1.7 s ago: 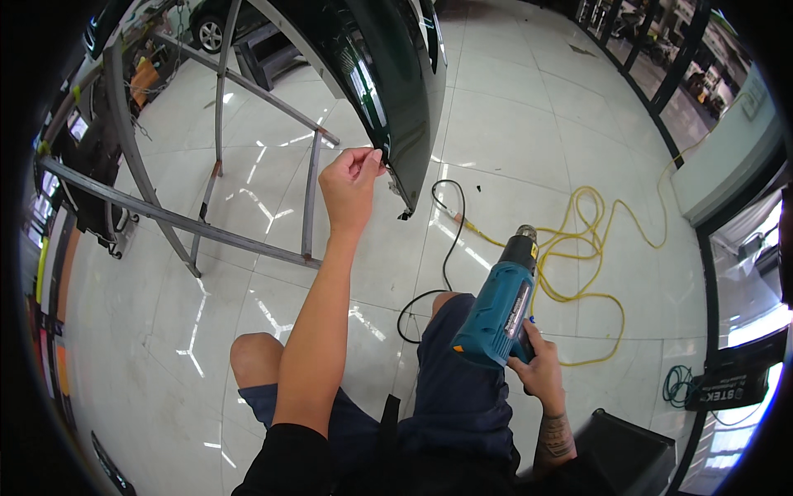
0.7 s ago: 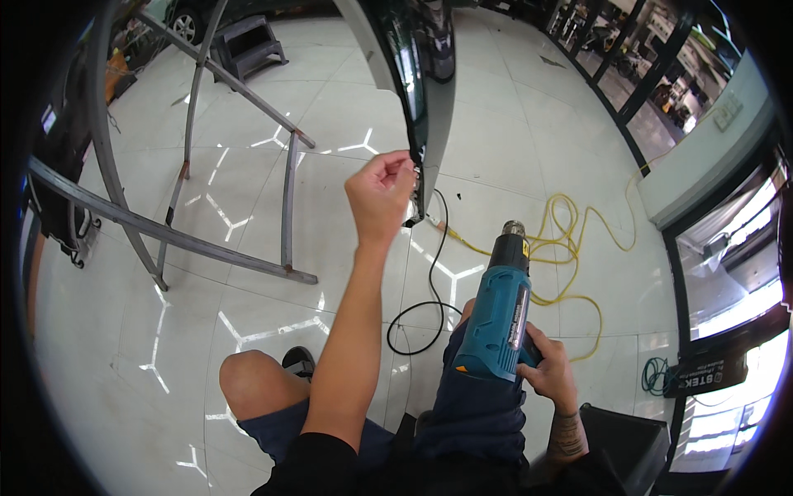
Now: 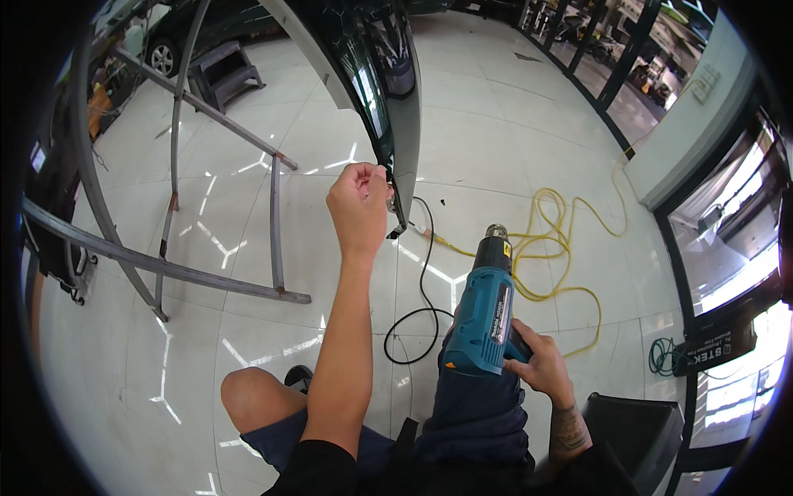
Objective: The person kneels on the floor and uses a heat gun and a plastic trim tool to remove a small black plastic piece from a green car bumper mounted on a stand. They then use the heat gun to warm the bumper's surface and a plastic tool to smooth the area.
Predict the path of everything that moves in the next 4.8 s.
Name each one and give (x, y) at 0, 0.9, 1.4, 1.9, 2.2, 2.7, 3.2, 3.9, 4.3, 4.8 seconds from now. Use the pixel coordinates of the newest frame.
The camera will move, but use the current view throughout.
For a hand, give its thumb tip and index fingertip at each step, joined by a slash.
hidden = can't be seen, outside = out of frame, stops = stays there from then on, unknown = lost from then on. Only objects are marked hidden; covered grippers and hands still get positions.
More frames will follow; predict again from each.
teal Makita heat gun: (484, 312) (397, 342) (387, 340) (393, 337) (379, 326) (341, 335) stops
left hand: (379, 167)/(381, 175) (313, 167)/(329, 160) (344, 197)/(360, 193) (318, 175)/(331, 170) (331, 161)/(340, 154) (387, 173)/(389, 166) (386, 170)/(382, 178) (367, 178)/(359, 156) (364, 187)/(353, 153) (392, 183)/(356, 155)
right hand: (497, 365)/(511, 321) (437, 389)/(432, 334) (429, 389)/(426, 332) (434, 387)/(430, 330) (429, 354)/(411, 321) (371, 338)/(369, 326) (415, 157)/(415, 159) (380, 171)/(407, 162) (382, 165)/(406, 164) (369, 141)/(397, 144)

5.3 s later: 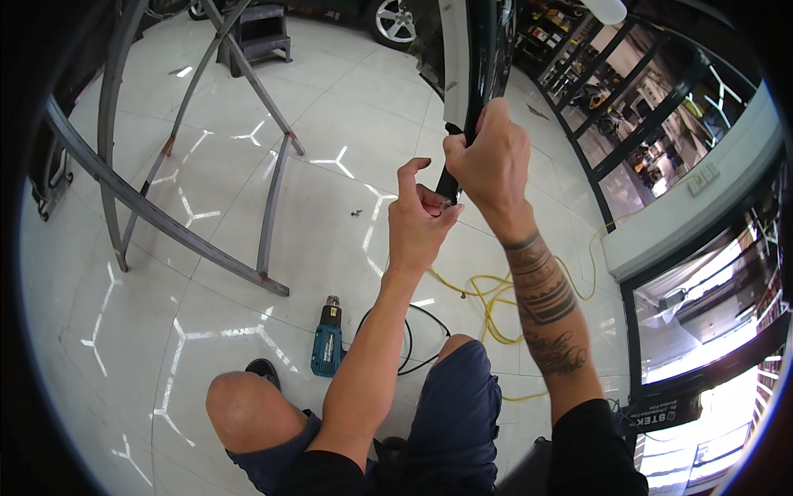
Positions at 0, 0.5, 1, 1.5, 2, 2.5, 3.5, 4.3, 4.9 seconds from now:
left hand: (461, 208)/(427, 166) (452, 210)/(426, 165) (422, 212)/(428, 180) (410, 216)/(415, 175) (424, 193)/(425, 193) (421, 192)/(417, 198) (388, 241)/(391, 246) (395, 248)/(391, 241) (405, 257)/(396, 254)
right hand: (465, 137)/(482, 121) (450, 179)/(475, 152) (439, 199)/(461, 187) (436, 208)/(453, 196) (415, 228)/(433, 227) (396, 248)/(407, 250) (420, 247)/(411, 245) (412, 248)/(424, 222) (344, 366)/(348, 349)

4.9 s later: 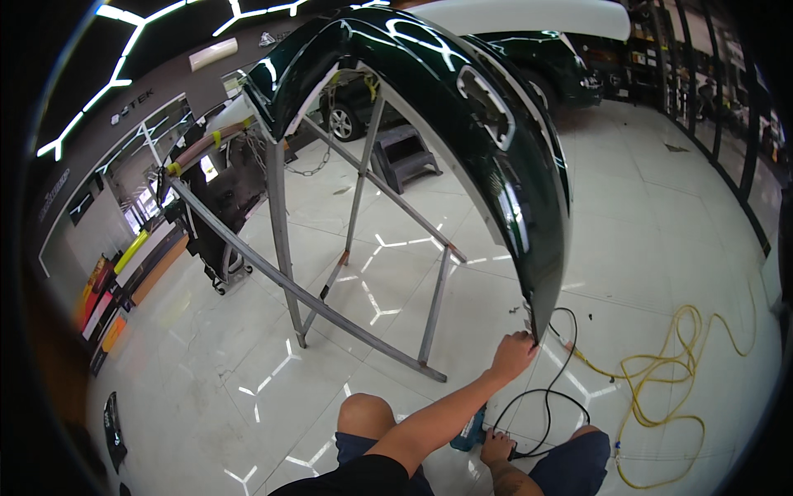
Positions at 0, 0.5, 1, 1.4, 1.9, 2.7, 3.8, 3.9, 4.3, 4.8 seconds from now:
teal Makita heat gun: (471, 429) (509, 427) (666, 316) hidden (520, 482) (401, 334) outside outside outside outside
left hand: (537, 349)/(529, 346) (424, 430)/(422, 398) (236, 388)/(252, 383) (242, 168)/(265, 184) (222, 159)/(234, 167) (255, 138)/(300, 132) (308, 105)/(335, 85) (319, 86)/(346, 64) (353, 30)/(368, 19) (350, 22)/(360, 26)
right hand: (483, 445)/(492, 431) (503, 446)/(518, 448) unknown

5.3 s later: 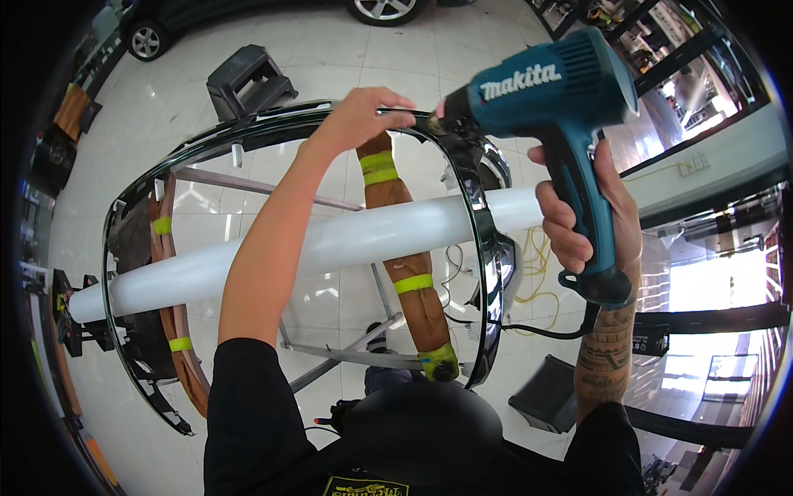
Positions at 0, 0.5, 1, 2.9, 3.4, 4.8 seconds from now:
teal Makita heat gun: (545, 97) (568, 119) (582, 196) (556, 410) (602, 402) (308, 450)
left hand: (405, 117)/(408, 110) (414, 127)/(404, 123) (434, 138)/(412, 118) (401, 373)/(406, 363) (468, 354)/(470, 355) (138, 403)/(139, 385)
right hand: (607, 145)/(536, 147) (628, 162)/(560, 168) (637, 240)/(574, 259) (581, 427)/(540, 428) (599, 424)/(583, 410) (376, 489)/(325, 490)

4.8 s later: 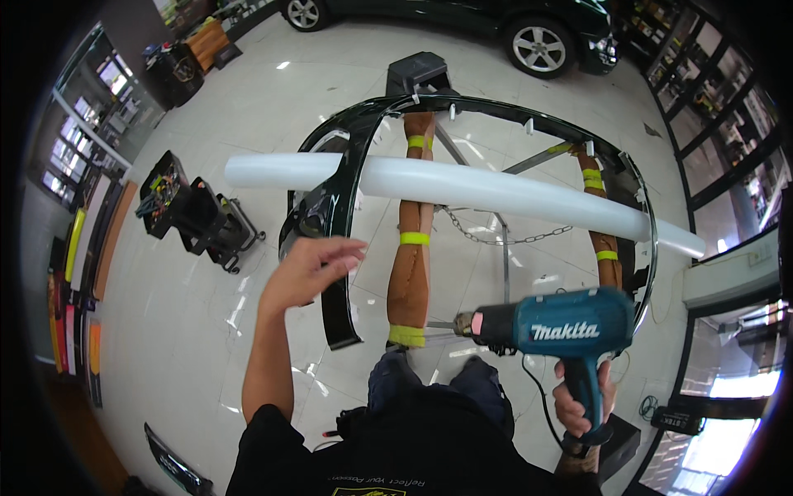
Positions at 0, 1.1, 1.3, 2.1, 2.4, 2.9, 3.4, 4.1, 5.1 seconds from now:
teal Makita heat gun: (564, 327) (494, 48) (490, 49) (506, 63) (531, 76) (545, 89) (539, 72) (503, 47) (676, 264)
left hand: (355, 262)/(362, 247) (355, 82)/(358, 84) (364, 83)/(366, 88) (392, 100)/(390, 102) (401, 110)/(401, 97) (388, 118)/(400, 112) (391, 123)/(382, 73) (390, 94)/(389, 107) (401, 113)/(405, 106)
right hand: (612, 356)/(560, 373) (535, 66)/(498, 64) (534, 69)/(490, 69) (545, 88)/(504, 85) (571, 111)/(529, 103) (583, 126)/(542, 114) (573, 102)/(538, 97) (538, 75)/(500, 69) (663, 326)/(651, 285)

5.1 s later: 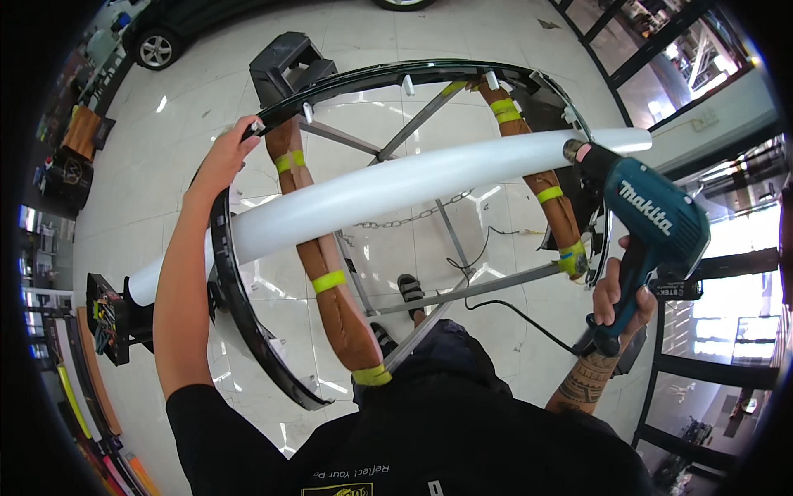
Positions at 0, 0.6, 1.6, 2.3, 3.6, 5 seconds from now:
teal Makita heat gun: (647, 208) (525, 257) (379, 116) (358, 142) (369, 133) (581, 370)
left hand: (254, 139)/(256, 127) (254, 140)/(255, 121) (230, 215)/(215, 178) (226, 222)/(209, 184) (230, 269)/(212, 241) (281, 315)/(243, 297)
right hand: (647, 289)/(620, 237) (518, 320)/(519, 280) (440, 148)/(415, 104) (414, 176)/(390, 136) (429, 145)/(407, 149) (579, 374)/(578, 379)

